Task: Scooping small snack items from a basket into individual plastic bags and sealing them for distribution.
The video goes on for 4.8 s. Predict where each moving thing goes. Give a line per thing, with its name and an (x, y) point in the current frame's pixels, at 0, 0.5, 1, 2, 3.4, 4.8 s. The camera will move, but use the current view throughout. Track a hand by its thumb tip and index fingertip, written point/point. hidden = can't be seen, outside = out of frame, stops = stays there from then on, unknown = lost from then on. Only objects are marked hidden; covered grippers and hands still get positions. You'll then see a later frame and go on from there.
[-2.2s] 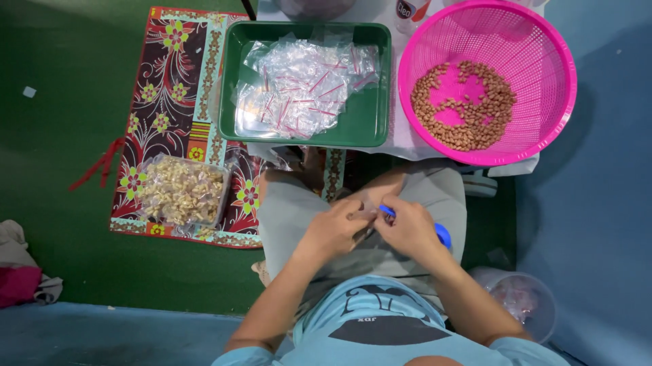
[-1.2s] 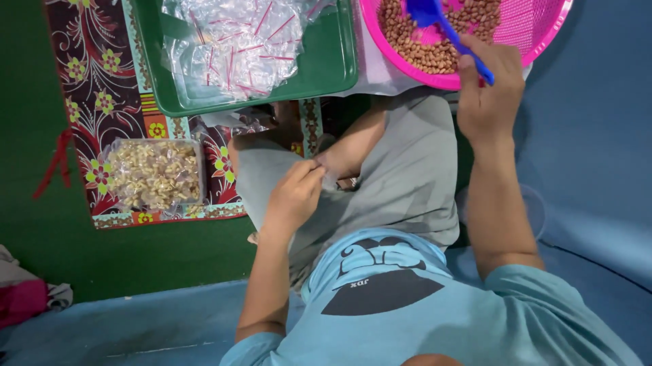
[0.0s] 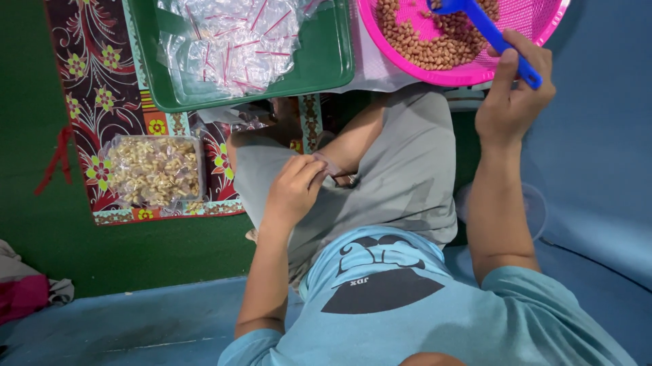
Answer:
blue plastic ladle: (481, 20) (488, 25) (440, 72) (410, 157) (402, 166) (464, 182)
small clear zip bag: (327, 165) (321, 163) (304, 141) (292, 135) (343, 175) hidden
left hand: (324, 172)/(324, 164) (319, 169)/(319, 163) (306, 150)/(304, 146) (296, 140)/(291, 141) (342, 172)/(342, 174) (286, 124)/(280, 119)
right hand: (508, 51)/(504, 32) (518, 55)/(513, 34) (502, 103)/(491, 81) (420, 151)/(406, 154) (353, 173)/(355, 175) (383, 182)/(392, 168)

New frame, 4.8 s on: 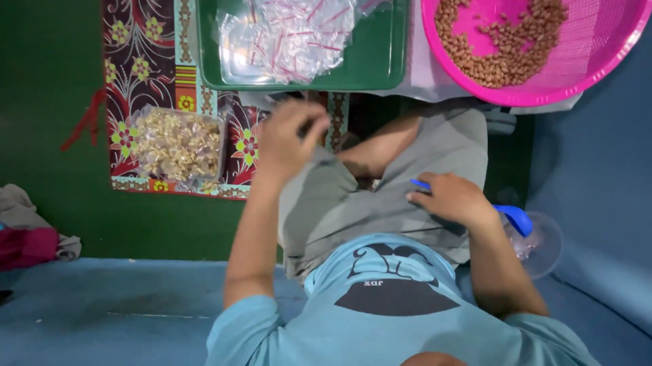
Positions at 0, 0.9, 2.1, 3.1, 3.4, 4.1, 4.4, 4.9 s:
blue plastic ladle: (493, 208) (466, 197) (413, 167) (457, 174) (454, 178) (599, 75) (538, 70) (557, 62)
small clear zip bag: hidden (318, 33) (374, 161) (387, 154) (386, 168) (359, 170) (357, 168) (359, 161)
left hand: (330, 122)/(324, 116) (331, 44)/(326, 44) (380, 175)/(375, 177) (381, 168)/(379, 167) (384, 189)/(366, 181) (354, 173)/(356, 165) (353, 173)/(355, 161) (356, 169)/(357, 160)
right hand: (409, 195)/(419, 183) (389, 200)/(392, 183) (382, 171)/(385, 165) (396, 154)/(407, 161) (397, 167)/(408, 167) (583, 61)/(590, 45) (565, 80)/(552, 72) (575, 79)/(566, 60)

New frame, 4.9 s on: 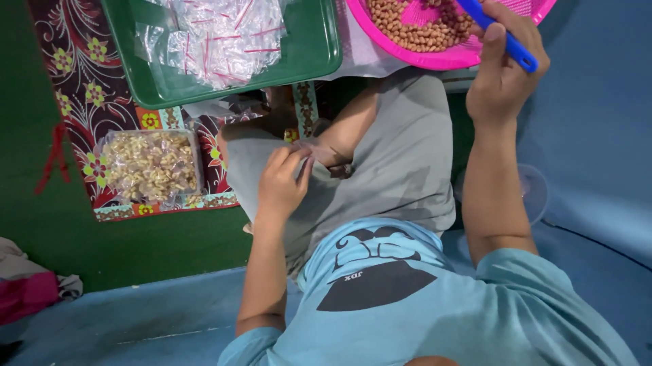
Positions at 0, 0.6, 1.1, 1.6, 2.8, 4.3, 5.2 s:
blue plastic ladle: (475, 12) (471, 12) (360, 104) (332, 121) (386, 163) (461, 117) (448, 118)
small clear zip bag: (312, 153) (301, 148) (291, 120) (283, 113) (333, 171) hidden hidden
left hand: (310, 161)/(308, 152) (304, 154)/(302, 147) (293, 124)/(280, 118) (286, 121)/(276, 108) (330, 171)/(327, 167) (282, 162)/(292, 166) outside
right hand: (494, 28)/(485, 8) (521, 37)/(504, 15) (421, 136)/(407, 117) (374, 167)/(369, 149) (337, 169)/(340, 168) (398, 116)/(420, 131) (389, 118)/(411, 130)

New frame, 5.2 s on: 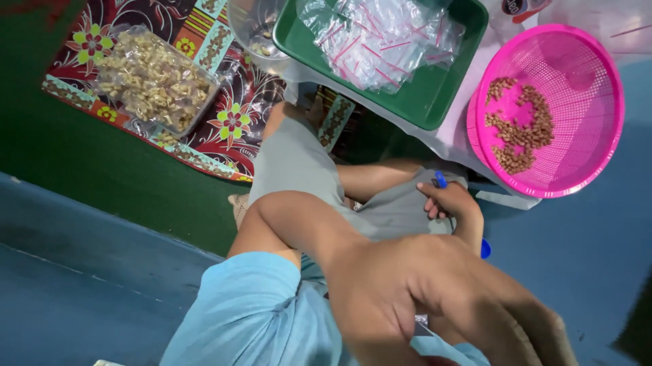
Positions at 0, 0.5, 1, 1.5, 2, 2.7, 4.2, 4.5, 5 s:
blue plastic ladle: (465, 216) (462, 218) (463, 219) (469, 221) (470, 222) (442, 204) (418, 190) (430, 221) (582, 182)
small clear zip bag: hidden hidden hidden hidden (408, 52) (414, 168) (398, 187) (391, 197) (381, 146)
left hand: (486, 330)/(510, 329) (488, 331)/(562, 342) (427, 190)/(466, 170) (388, 61)/(394, 48) (405, 51)/(409, 45) (400, 184)/(397, 178) (388, 193)/(387, 194) (373, 202)/(375, 199) (368, 154)/(374, 146)
right hand: (421, 186)/(431, 206) (420, 185)/(426, 207) (420, 182)/(427, 207) (432, 180)/(436, 202) (433, 179)/(437, 209) (413, 200)/(419, 197) (398, 195)/(402, 194) (394, 206)/(397, 205) (647, 234)/(608, 205)

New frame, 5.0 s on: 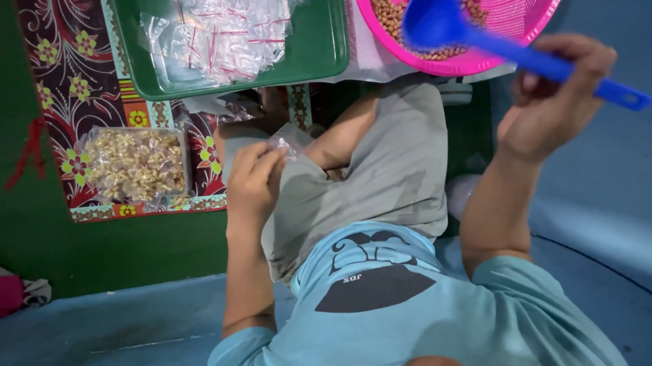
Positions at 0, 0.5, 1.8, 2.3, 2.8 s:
blue plastic ladle: (501, 48) (448, 28) (350, 119) (326, 132) (377, 144)
small clear zip bag: (288, 143) (294, 149) (288, 131) (284, 124) (324, 153)
left hand: (283, 158)/(281, 149) (288, 159)/(286, 152) (284, 135)/(275, 129) (284, 128)/(266, 122) (316, 157)/(307, 155)
right hand: (603, 71)/(551, 53) (453, 39)/(453, 24) (397, 145)/(387, 127) (361, 169)/(357, 157) (346, 154)/(347, 123)

